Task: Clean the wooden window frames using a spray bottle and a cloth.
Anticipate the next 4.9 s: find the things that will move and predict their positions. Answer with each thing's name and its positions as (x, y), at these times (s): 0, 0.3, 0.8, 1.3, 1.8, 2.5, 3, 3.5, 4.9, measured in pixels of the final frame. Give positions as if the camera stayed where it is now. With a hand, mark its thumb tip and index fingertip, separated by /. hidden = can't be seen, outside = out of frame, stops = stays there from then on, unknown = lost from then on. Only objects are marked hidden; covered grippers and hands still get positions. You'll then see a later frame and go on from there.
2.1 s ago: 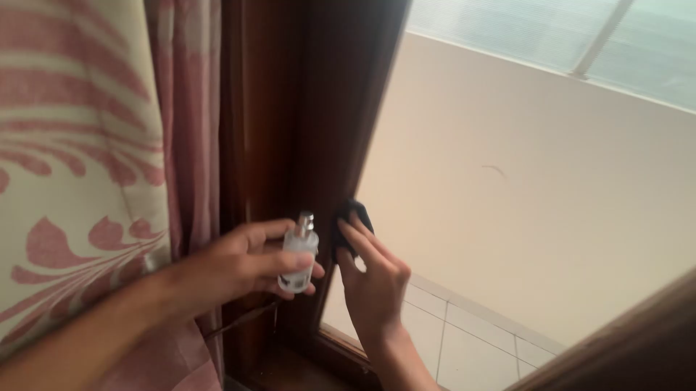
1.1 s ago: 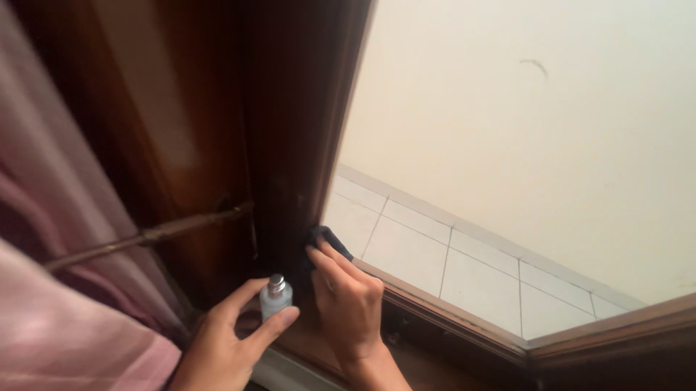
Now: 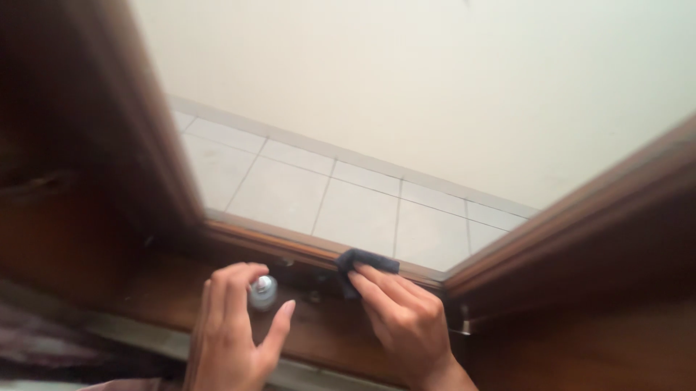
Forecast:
small clear spray bottle: (262, 292) (227, 306) stops
black cloth: (364, 267) (390, 286) (385, 285) (456, 197) hidden hidden hidden hidden hidden
left hand: (286, 302)/(261, 266) (369, 314)/(371, 293) (352, 300)/(371, 289) (409, 232)/(425, 204) unknown
right hand: (365, 292)/(355, 271) (390, 314)/(382, 293) (389, 318)/(386, 303) (456, 240)/(457, 219) unknown

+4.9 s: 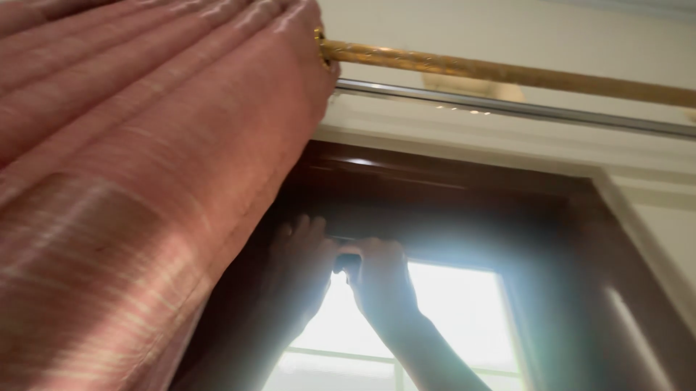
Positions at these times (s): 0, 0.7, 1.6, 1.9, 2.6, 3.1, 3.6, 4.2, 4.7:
black cloth: (347, 258) (310, 275) outside outside outside hidden hidden hidden hidden
left hand: (325, 259)/(329, 248) (288, 277)/(284, 276) outside outside outside unknown
right hand: (350, 258)/(337, 261) (308, 279)/(306, 280) outside outside outside unknown

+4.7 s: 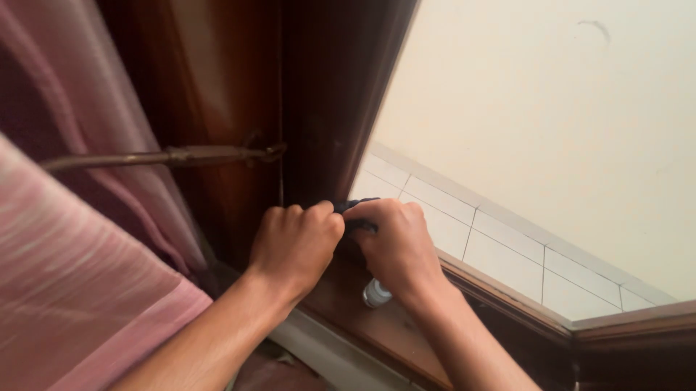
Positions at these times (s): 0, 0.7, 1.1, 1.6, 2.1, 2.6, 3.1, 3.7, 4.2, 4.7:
black cloth: (353, 215) (434, 301) (484, 345) (504, 366) (588, 325) outside outside outside hidden hidden
left hand: (320, 228)/(323, 233) (393, 309)/(396, 313) (448, 347)/(449, 352) (483, 364)/(477, 357) (549, 341)/(538, 312) outside outside outside unknown
right hand: (358, 232)/(346, 215) (434, 316)/(423, 297) (485, 360)/(472, 340) outside/(498, 362) outside/(595, 336) outside outside outside unknown

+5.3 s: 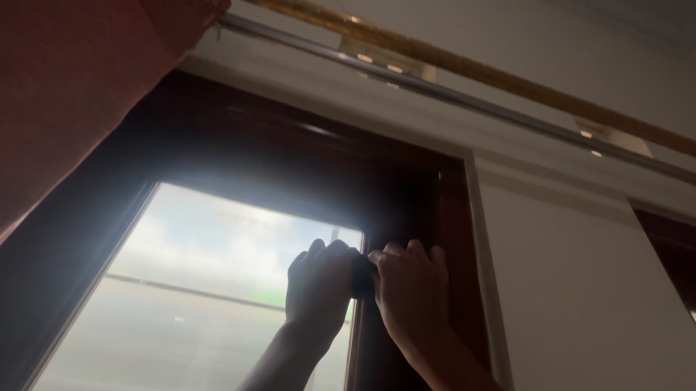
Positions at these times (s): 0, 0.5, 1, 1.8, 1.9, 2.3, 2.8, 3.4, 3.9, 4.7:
black cloth: (362, 276) (388, 235) (416, 331) hidden hidden hidden hidden hidden hidden hidden
left hand: (350, 266)/(351, 269) (365, 235)/(367, 224) (406, 308)/(386, 297) unknown
right hand: (374, 277)/(373, 254) (397, 229)/(396, 212) (427, 305)/(422, 296) unknown

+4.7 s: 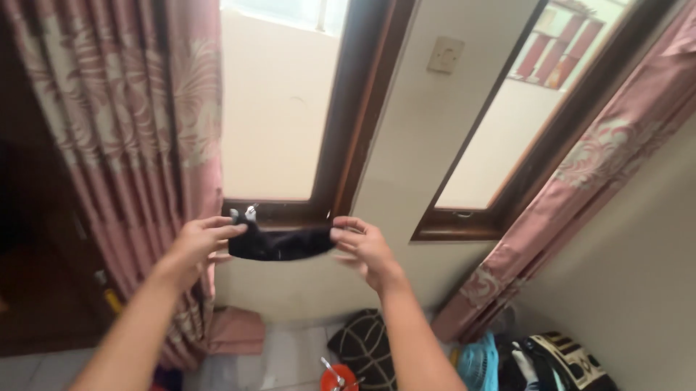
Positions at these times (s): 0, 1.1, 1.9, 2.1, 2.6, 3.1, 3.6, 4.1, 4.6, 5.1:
black cloth: (281, 242) (282, 252) (292, 282) (295, 277) (284, 307) (277, 311) (282, 316) (286, 333) (267, 309) (259, 303)
left hand: (239, 234)/(237, 229) (270, 221)/(267, 226) (254, 288)/(274, 279) (281, 295)/(287, 274) (278, 288)/(282, 296) (268, 283)/(275, 284) (263, 277)/(282, 287) (269, 327)/(276, 319) (236, 309)/(246, 297) (240, 296)/(242, 282)
right hand: (337, 237)/(337, 224) (298, 228)/(296, 223) (322, 278)/(316, 258) (333, 272)/(321, 261) (303, 294)/(313, 278) (302, 300)/(301, 292) (311, 285)/(296, 289) (304, 319)/(305, 306) (293, 300)/(291, 288) (274, 300)/(272, 293)

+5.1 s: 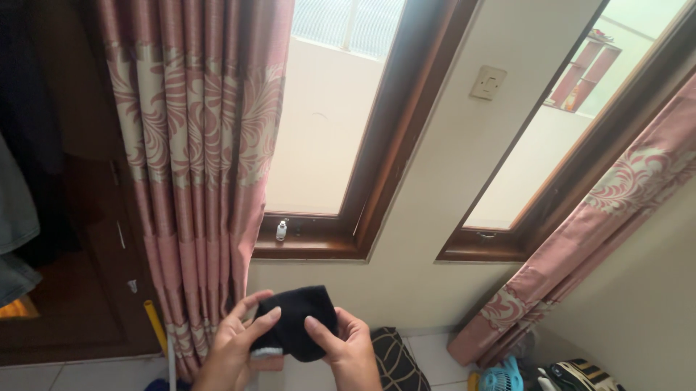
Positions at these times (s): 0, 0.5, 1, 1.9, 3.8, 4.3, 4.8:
small clear spray bottle: (282, 230) (282, 230) (282, 230) (282, 230) (282, 230) (298, 246) (330, 219)
black cloth: (294, 321) (310, 329) (331, 320) (336, 347) hidden hidden hidden
left hand: (274, 313)/(274, 298) (290, 329)/(291, 303) (306, 304)/(313, 297) (311, 333)/(311, 323) unknown
right hand: (312, 320)/(308, 312) (334, 325)/(320, 319) (352, 315)/(341, 304) (346, 331)/(342, 326) (304, 284)/(306, 280) (282, 277)/(293, 272) (318, 249)/(312, 247)

